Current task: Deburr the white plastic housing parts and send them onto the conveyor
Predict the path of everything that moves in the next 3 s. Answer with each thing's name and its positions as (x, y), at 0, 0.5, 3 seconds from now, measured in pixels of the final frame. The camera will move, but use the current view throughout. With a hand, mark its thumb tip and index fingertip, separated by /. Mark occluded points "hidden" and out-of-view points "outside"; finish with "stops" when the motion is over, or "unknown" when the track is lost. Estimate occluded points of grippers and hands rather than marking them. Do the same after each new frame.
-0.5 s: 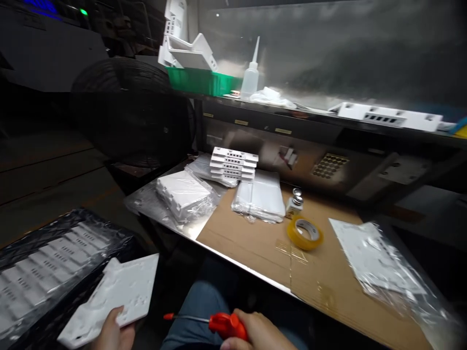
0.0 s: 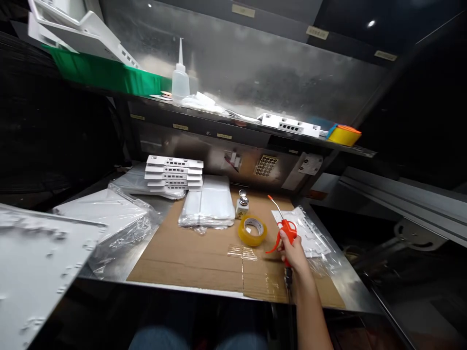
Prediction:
white plastic housing: (97, 322) (180, 248) (245, 225)
orange air blow gun: (287, 233) (262, 231) hidden
right hand: (280, 230)/(284, 233) (260, 232)/(266, 223) (268, 235)/(264, 232)

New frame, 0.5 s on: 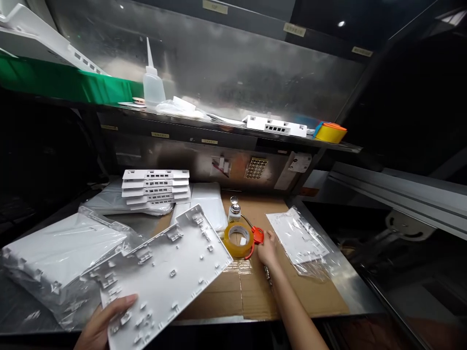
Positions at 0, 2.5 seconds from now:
white plastic housing: (166, 275) (238, 236)
left hand: (140, 295)/(137, 284) (206, 211)/(211, 203)
right hand: (256, 240)/(261, 228) (264, 247)/(260, 242)

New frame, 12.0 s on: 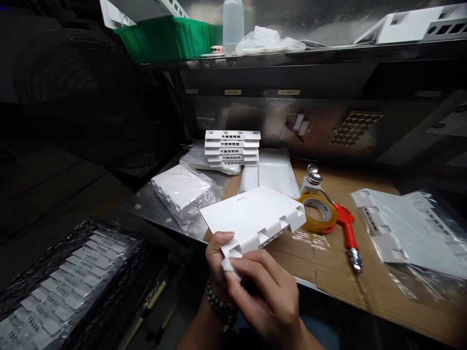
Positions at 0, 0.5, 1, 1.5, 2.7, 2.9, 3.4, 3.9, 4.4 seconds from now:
white plastic housing: hidden (250, 217) (243, 222) (256, 229) (293, 228) (286, 236) (275, 218) (264, 216) (244, 203)
small white wipe: (229, 265) (268, 275) (345, 235) hidden (363, 234) (365, 241) (269, 257) (268, 259) (276, 248)
right hand: (237, 269)/(232, 265) (268, 277)/(268, 274) (353, 234)/(342, 233) (318, 226)/(307, 223) (368, 232)/(356, 241) (373, 239)/(357, 236) (274, 263)/(271, 254) (271, 261)/(268, 256) (282, 254)/(281, 247)

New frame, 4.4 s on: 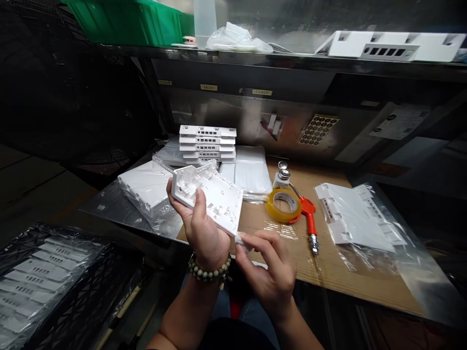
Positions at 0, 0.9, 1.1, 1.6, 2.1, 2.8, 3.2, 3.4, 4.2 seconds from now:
white plastic housing: (210, 197) (210, 205) (210, 206) (211, 213) (216, 240) (224, 246) (236, 236) (231, 229) (209, 225)
small white wipe: (239, 238) (240, 238) (306, 216) (291, 220) (290, 195) (298, 201) (290, 201) (245, 208) (289, 201)
right hand: (244, 244)/(242, 237) (246, 243)/(244, 234) (301, 220)/(301, 214) (291, 224)/(288, 218) (294, 199)/(293, 193) (299, 204)/(296, 200) (286, 206)/(286, 202) (250, 216)/(249, 209) (287, 197)/(288, 200)

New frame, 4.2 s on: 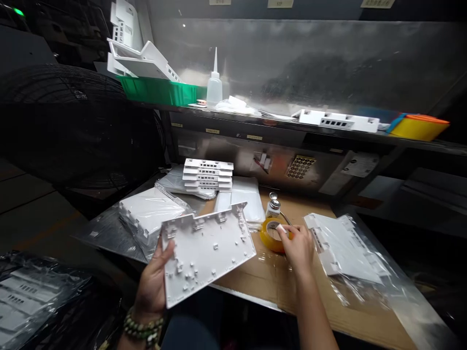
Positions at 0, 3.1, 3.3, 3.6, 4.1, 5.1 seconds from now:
white plastic housing: (207, 252) (259, 279) (286, 274) (311, 266) (320, 271) (238, 233)
left hand: (177, 243)/(171, 224) (244, 254)/(243, 255) (250, 225)/(249, 224) (240, 212)/(240, 210) (242, 214)/(237, 208) unknown
right hand: (278, 225)/(280, 228) (305, 271)/(285, 265) (335, 277)/(320, 268) (358, 283)/(340, 271) (363, 287)/(347, 276) (270, 223)/(259, 224)

